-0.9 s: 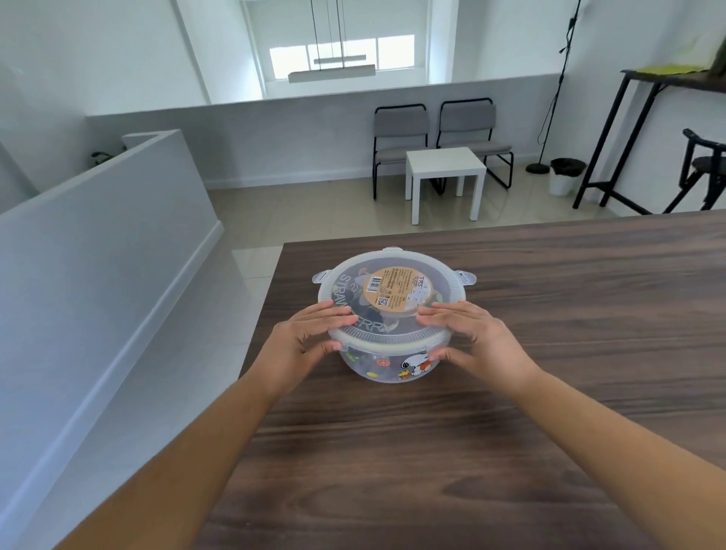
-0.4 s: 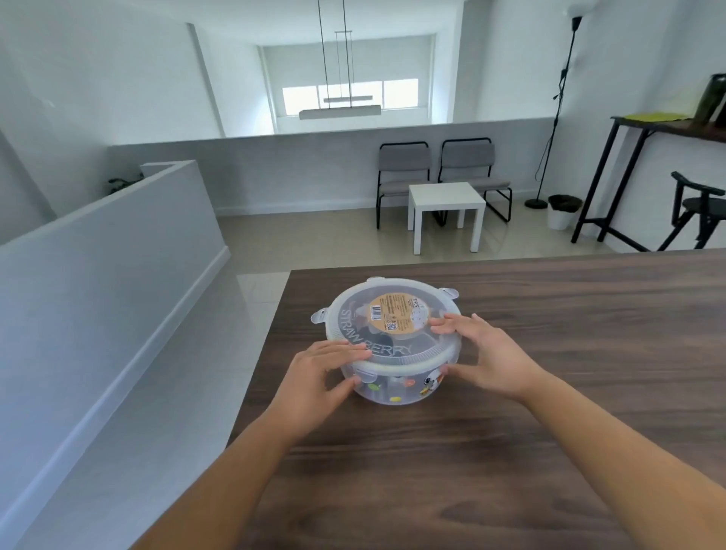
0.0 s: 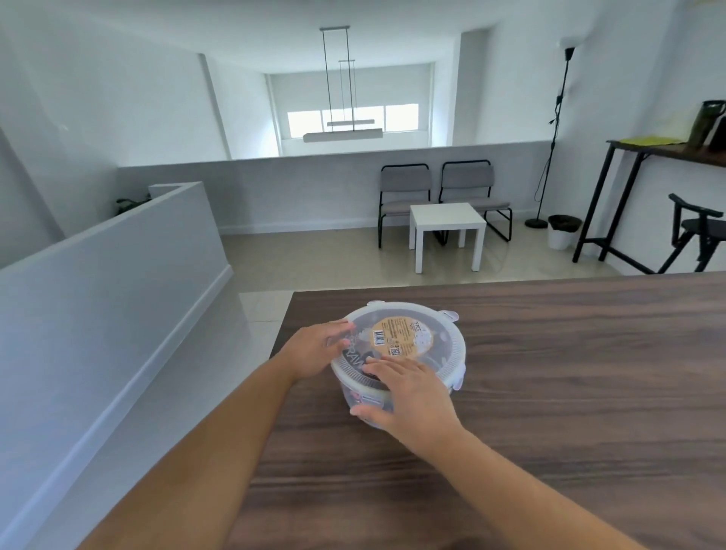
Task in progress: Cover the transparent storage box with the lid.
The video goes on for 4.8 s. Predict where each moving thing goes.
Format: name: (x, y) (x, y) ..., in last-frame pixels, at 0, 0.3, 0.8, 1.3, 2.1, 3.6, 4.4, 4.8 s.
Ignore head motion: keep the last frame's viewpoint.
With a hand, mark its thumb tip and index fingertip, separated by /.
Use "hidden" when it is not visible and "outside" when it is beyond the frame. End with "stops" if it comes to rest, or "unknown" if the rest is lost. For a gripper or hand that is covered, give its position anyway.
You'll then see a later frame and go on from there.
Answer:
left hand: (346, 338)/(352, 324) (349, 350)/(353, 330) (384, 397)/(387, 367) (368, 368)/(358, 332) (356, 392)/(363, 359) (370, 392)/(373, 368) (350, 404)/(361, 366) (355, 398)/(357, 368)
right hand: (349, 404)/(358, 358) (394, 394)/(388, 361) (457, 366)/(437, 341) (382, 391)/(382, 353) (434, 394)/(422, 359) (446, 381)/(428, 362) (397, 376)/(381, 370) (398, 377)/(385, 371)

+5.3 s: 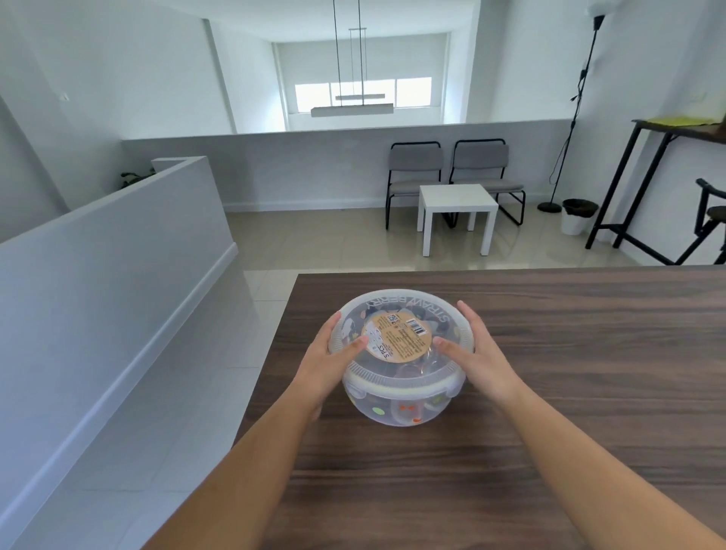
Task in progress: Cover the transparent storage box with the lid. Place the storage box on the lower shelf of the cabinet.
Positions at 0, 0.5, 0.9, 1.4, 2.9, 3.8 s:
round transparent storage box with lid: (400, 354) (398, 353) (368, 348) outside hidden hidden
left hand: (369, 335)/(348, 309) (380, 338)/(354, 308) (346, 333)/(309, 301) outside unknown
right hand: (429, 340)/(451, 300) (425, 336)/(442, 309) (399, 325)/(418, 288) outside/(56, 472) unknown

